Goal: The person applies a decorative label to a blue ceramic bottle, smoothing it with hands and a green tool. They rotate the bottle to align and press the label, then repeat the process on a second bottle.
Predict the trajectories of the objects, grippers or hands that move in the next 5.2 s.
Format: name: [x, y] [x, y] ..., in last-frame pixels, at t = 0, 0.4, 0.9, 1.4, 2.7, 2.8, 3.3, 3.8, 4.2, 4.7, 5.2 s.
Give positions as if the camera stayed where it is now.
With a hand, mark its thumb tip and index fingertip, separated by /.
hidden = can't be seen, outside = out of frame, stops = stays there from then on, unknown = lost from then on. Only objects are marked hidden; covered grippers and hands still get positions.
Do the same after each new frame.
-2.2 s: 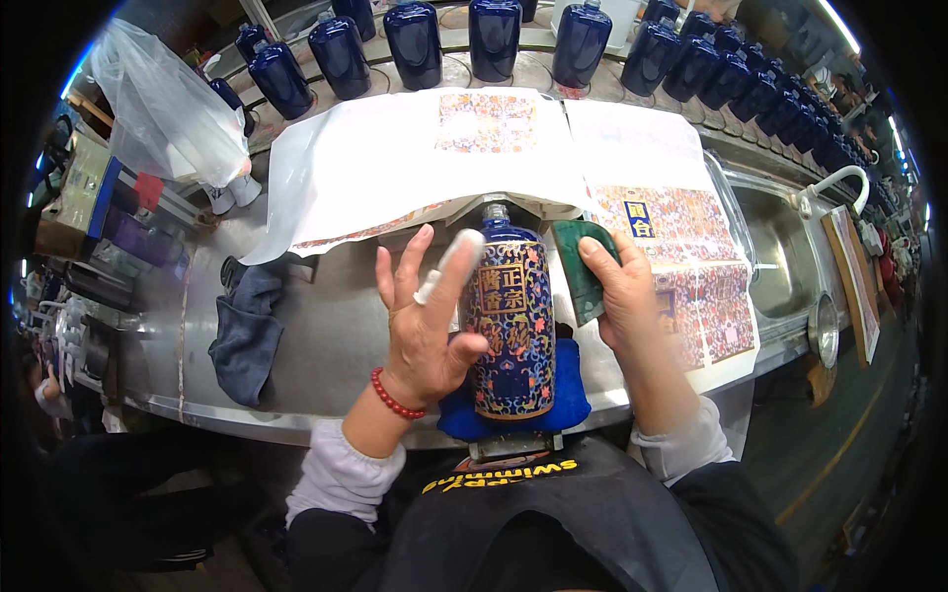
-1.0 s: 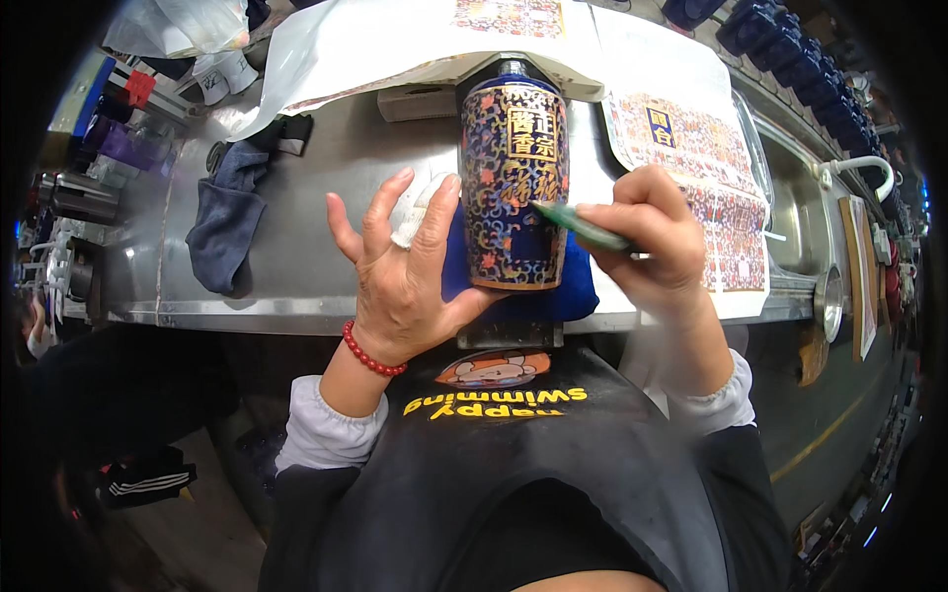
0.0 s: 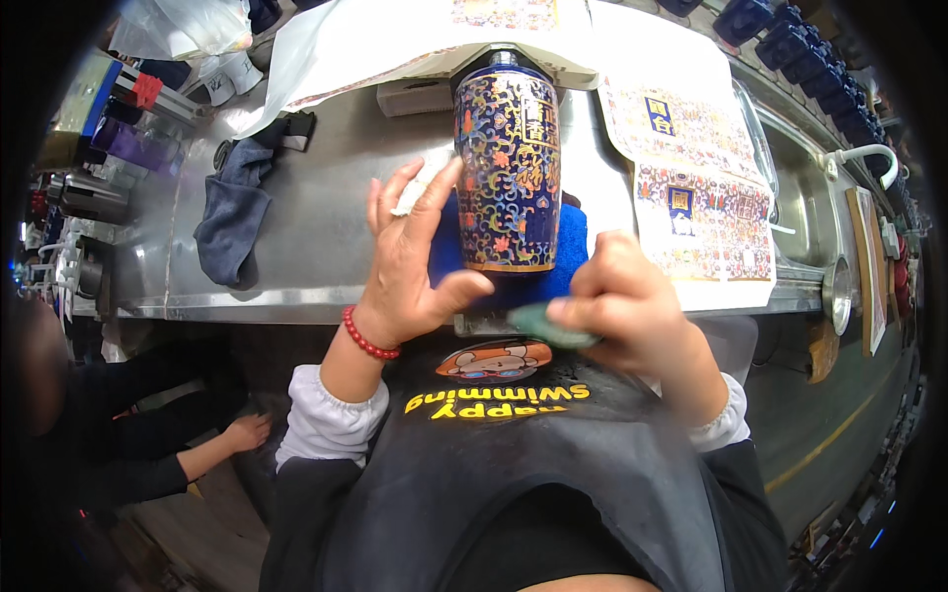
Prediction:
green squeegee tool: [551, 324] [536, 315] [589, 229] [596, 234] [600, 232] [598, 235] [595, 239] [524, 281] [569, 146] hidden hidden
left hand: [505, 278]/[454, 161] [490, 252]/[444, 160] [548, 306]/[498, 206] [551, 285]/[475, 160] [604, 248]/[528, 106] [589, 228]/[499, 95] [556, 193]/[495, 89] [511, 301]/[450, 159] [509, 288]/[455, 181] [529, 246]/[478, 109] [532, 224]/[483, 95]
right hand: [561, 324]/[555, 305] [561, 321]/[550, 301] [578, 222]/[588, 218] [585, 223]/[601, 214] [586, 233]/[602, 224] [585, 235]/[600, 225] [585, 234]/[599, 218] [545, 265]/[523, 233] [569, 189]/[560, 147] [568, 158]/[550, 94] [539, 169]/[534, 99]

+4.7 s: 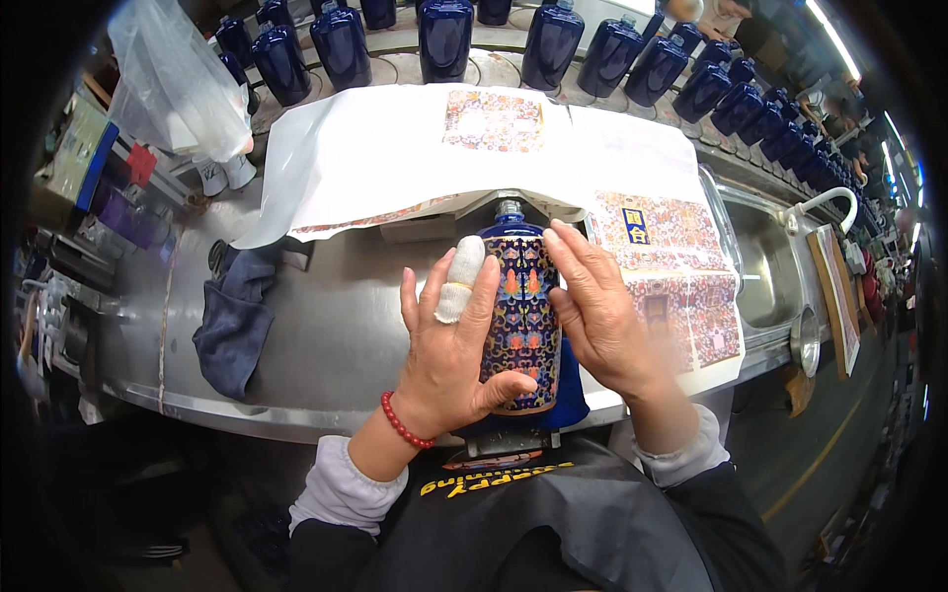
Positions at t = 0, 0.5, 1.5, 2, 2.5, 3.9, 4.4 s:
left hand: [539, 391]/[488, 261] [542, 375]/[492, 248] [547, 376]/[493, 245] [549, 371]/[489, 240] [552, 367]/[494, 237] [542, 346]/[504, 242] [535, 357]/[492, 255]
right hand: [563, 296]/[550, 243] [540, 312]/[538, 250] [537, 326]/[535, 256] [535, 317]/[538, 246] [533, 316]/[536, 245] [533, 319]/[538, 246] [587, 218]/[584, 188]

